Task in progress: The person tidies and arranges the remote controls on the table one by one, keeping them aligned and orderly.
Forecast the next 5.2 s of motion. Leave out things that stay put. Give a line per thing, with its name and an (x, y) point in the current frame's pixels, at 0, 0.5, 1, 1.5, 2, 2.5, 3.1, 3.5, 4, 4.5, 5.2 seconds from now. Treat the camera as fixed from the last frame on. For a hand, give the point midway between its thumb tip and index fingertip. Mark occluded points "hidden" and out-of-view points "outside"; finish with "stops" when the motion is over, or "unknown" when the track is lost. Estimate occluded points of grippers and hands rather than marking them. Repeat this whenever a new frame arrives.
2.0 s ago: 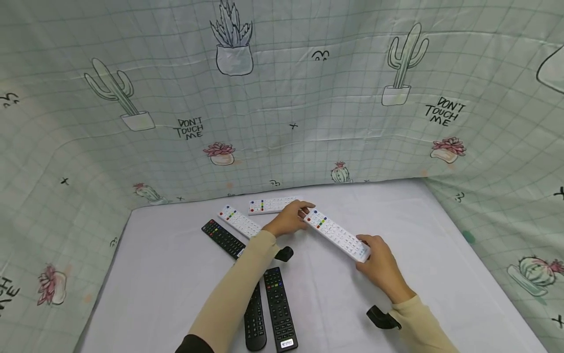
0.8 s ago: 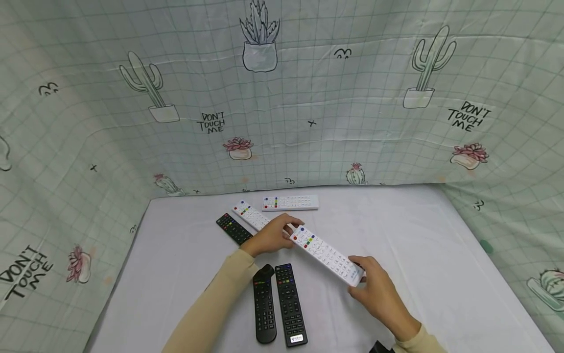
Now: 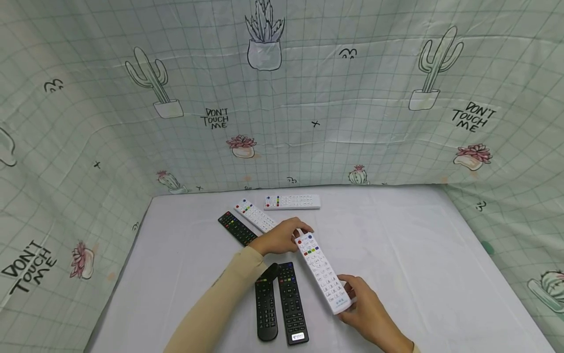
white remote control: (323, 273) (325, 280) (325, 290) (323, 295) stops
left hand: (307, 238) (315, 245) (316, 254) (316, 259) (315, 259) (310, 254) (286, 221) (270, 205) (269, 197) (274, 197) (275, 200)
right hand: (339, 294) (339, 304) (335, 311) (333, 314) (333, 315) (334, 305) (343, 258) (336, 232) (328, 206) (323, 200) (320, 200)

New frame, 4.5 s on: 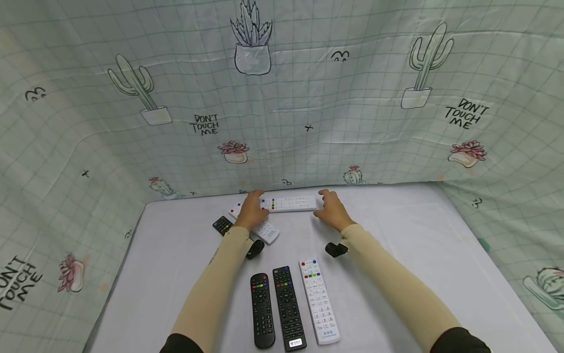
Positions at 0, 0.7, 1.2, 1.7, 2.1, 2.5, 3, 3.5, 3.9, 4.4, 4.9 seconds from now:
white remote control: (289, 204) (290, 204) (290, 203) (296, 205) (299, 210) (304, 222) (313, 239) (323, 254) (330, 265) (339, 277) (346, 282)
left hand: (268, 200) (270, 203) (269, 204) (273, 205) (275, 209) (278, 220) (285, 236) (295, 244) (305, 245) (319, 246) (332, 247)
right hand: (319, 201) (316, 201) (318, 202) (322, 204) (328, 210) (336, 222) (345, 241) (355, 260) (358, 278) (360, 296) (360, 303)

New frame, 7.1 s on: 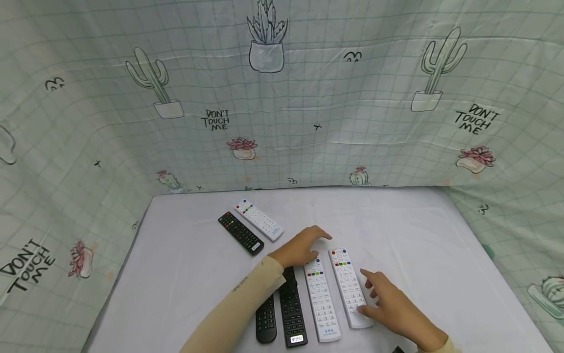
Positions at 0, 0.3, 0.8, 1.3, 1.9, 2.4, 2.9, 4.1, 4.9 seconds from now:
white remote control: (259, 220) (259, 220) (259, 220) (259, 220) (259, 220) (260, 219) (260, 219) (287, 221) (310, 232)
left hand: (326, 244) (302, 230) (263, 220) (245, 211) (246, 206) (246, 206) (247, 208) (263, 212) (282, 220)
right hand: (359, 288) (348, 272) (323, 251) (299, 236) (286, 232) (281, 232) (279, 231) (313, 228) (337, 242)

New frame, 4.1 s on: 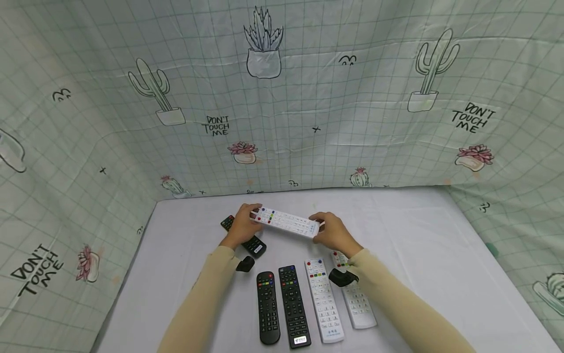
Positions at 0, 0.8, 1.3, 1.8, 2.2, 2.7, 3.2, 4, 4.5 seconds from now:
white remote control: (287, 223) (310, 233) (327, 239) (345, 247) (359, 254) (371, 266) (381, 274) (379, 280) (378, 281)
left hand: (265, 215) (283, 222) (297, 227) (315, 229) (329, 231) (345, 236) (360, 241) (366, 250) (366, 249)
right hand: (314, 229) (338, 243) (355, 250) (373, 260) (385, 271) (393, 288) (395, 295) (389, 301) (389, 303)

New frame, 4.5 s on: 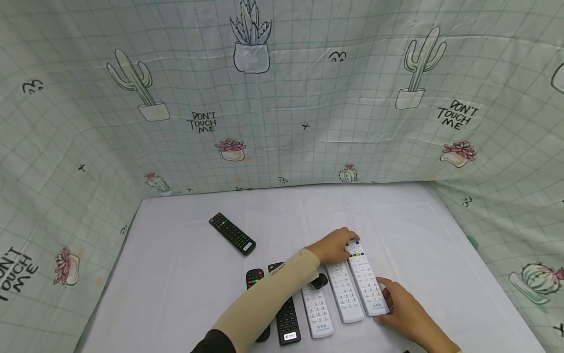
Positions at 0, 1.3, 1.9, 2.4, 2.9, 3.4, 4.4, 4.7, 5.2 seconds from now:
black remote control with a white sticker: (233, 233) (233, 233) (233, 233) (233, 233) (232, 231) (229, 232) (266, 233) (284, 236) (314, 242)
left hand: (355, 244) (259, 223) (227, 224) (217, 219) (218, 219) (218, 221) (246, 225) (260, 226) (287, 229)
right hand: (377, 296) (316, 254) (282, 241) (263, 240) (253, 244) (250, 245) (291, 241) (309, 244) (338, 253)

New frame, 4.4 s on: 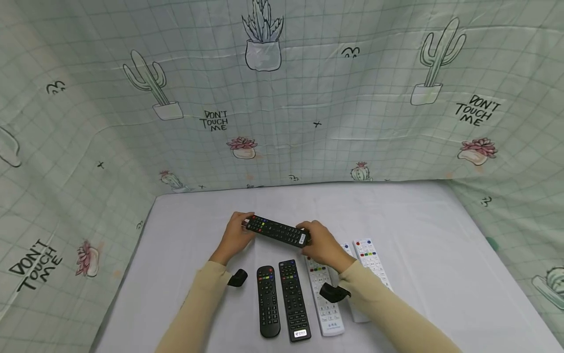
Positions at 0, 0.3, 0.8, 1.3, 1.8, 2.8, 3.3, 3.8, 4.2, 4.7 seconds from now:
black remote control with a white sticker: (277, 230) (295, 234) (325, 241) (349, 247) (374, 251) (402, 264) (405, 269) stops
left hand: (257, 223) (271, 224) (298, 227) (321, 228) (346, 226) (385, 232) (389, 235) (389, 239) (390, 241) (360, 232)
right hand: (302, 239) (319, 242) (349, 252) (372, 262) (395, 269) (411, 285) (413, 288) (411, 290) (413, 290) (419, 286)

